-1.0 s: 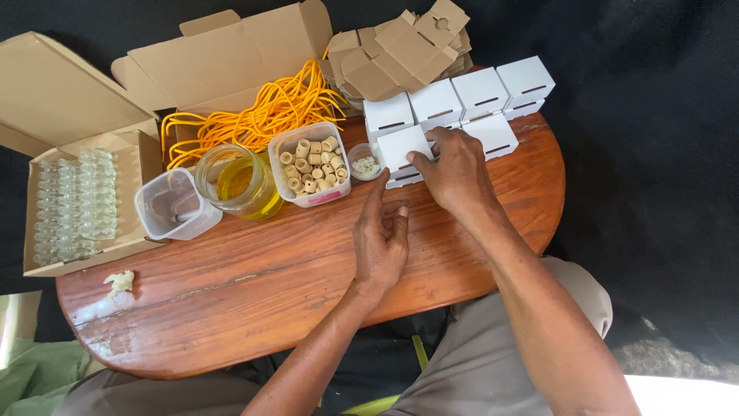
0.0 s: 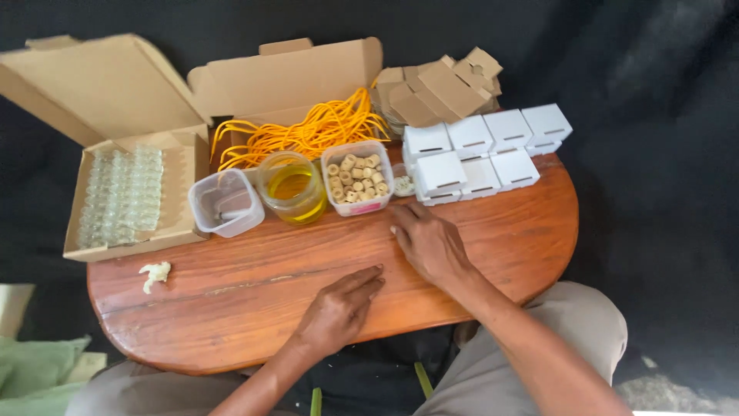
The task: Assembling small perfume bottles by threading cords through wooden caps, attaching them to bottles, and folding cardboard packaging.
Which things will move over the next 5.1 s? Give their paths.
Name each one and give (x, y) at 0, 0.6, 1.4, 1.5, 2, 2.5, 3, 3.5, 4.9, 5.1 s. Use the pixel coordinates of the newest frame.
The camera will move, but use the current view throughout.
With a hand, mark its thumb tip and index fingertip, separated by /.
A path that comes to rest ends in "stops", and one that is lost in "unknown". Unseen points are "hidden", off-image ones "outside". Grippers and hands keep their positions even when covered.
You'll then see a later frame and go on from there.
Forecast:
small clear glass bottle: hidden hidden hidden hidden hidden hidden (325, 273) (343, 263) (350, 262) (351, 260)
crumpled white tissue: (155, 275) (155, 275) (155, 275) (155, 275) (155, 275) (155, 275) (155, 275) (155, 264) (339, 253) (338, 251)
left hand: (371, 295)/(383, 280) (298, 267)/(318, 245) (174, 246)/(185, 244) (131, 241)/(134, 233) (168, 214)/(142, 220) (148, 204)/(145, 219) (317, 261)/(316, 261) (191, 284)/(189, 283) (342, 259)/(337, 257) (341, 257)/(338, 259)
right hand: (397, 228)/(388, 207) (359, 233)/(361, 240) (185, 192)/(173, 185) (173, 203)/(164, 197) (349, 271)/(334, 265) (358, 262)/(346, 252) (341, 285)/(340, 259) (349, 267)/(344, 261) (355, 259)/(351, 258) (357, 256)/(351, 254)

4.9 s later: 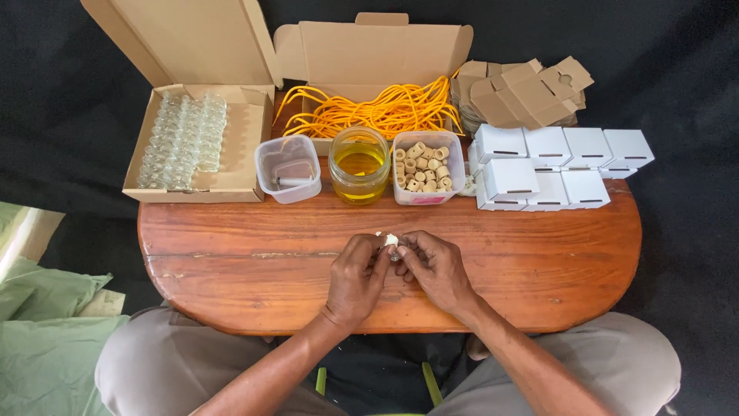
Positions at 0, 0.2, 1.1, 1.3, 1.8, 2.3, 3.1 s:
left hand: (389, 248)/(385, 245) (390, 246)/(386, 247) (385, 243)/(386, 241) (386, 237)/(386, 235) (383, 236)/(391, 238) (383, 237)/(390, 237) (376, 240)/(381, 226)

